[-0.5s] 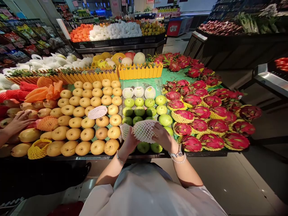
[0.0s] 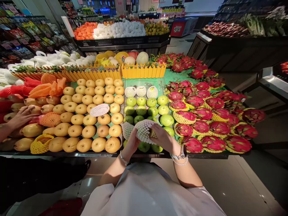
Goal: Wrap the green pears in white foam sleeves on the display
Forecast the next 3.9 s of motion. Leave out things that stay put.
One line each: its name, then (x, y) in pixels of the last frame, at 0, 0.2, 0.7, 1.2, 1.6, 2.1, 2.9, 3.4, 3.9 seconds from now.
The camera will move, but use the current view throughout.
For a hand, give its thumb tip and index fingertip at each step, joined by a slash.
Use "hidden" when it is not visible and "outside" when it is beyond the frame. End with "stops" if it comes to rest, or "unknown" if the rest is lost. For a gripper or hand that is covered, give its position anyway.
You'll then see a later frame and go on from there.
green pear in white foam sleeve: (146, 131) (147, 132) (148, 134) (156, 130) (170, 124) (166, 107) (162, 88) stops
white foam sleeve: (99, 110) (99, 110) (99, 110) (99, 110) (99, 110) (99, 110) (99, 110) (104, 117) (135, 135)
left hand: (137, 127)/(141, 125) (139, 126)/(144, 125) (136, 128)/(139, 125) (152, 137)/(139, 113) (166, 134)/(171, 115) unknown
right hand: (150, 137)/(144, 128) (151, 137)/(148, 124) (162, 139)/(159, 134) (161, 134)/(155, 124) (178, 129)/(171, 119) (197, 146)/(194, 142) (213, 147)/(212, 146) (163, 132)/(160, 132) (142, 135)/(142, 132)

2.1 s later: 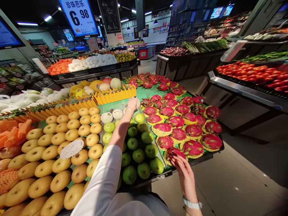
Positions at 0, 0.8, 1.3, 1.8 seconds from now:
green pear in white foam sleeve: (138, 131) (134, 111) stops
white foam sleeve: (72, 149) (72, 149) (78, 159) (112, 173)
right hand: (179, 161)/(177, 156) (192, 158)/(191, 157) (142, 158)/(141, 158) (121, 170)/(122, 165)

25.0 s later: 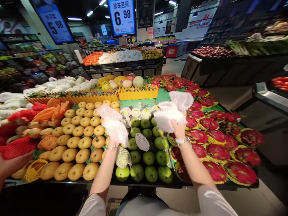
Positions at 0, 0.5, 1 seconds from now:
bunch of white foam sleeves: (113, 124) (132, 87) (130, 94)
left hand: (112, 118)/(120, 122) (132, 97)/(129, 90) (127, 100)/(126, 96)

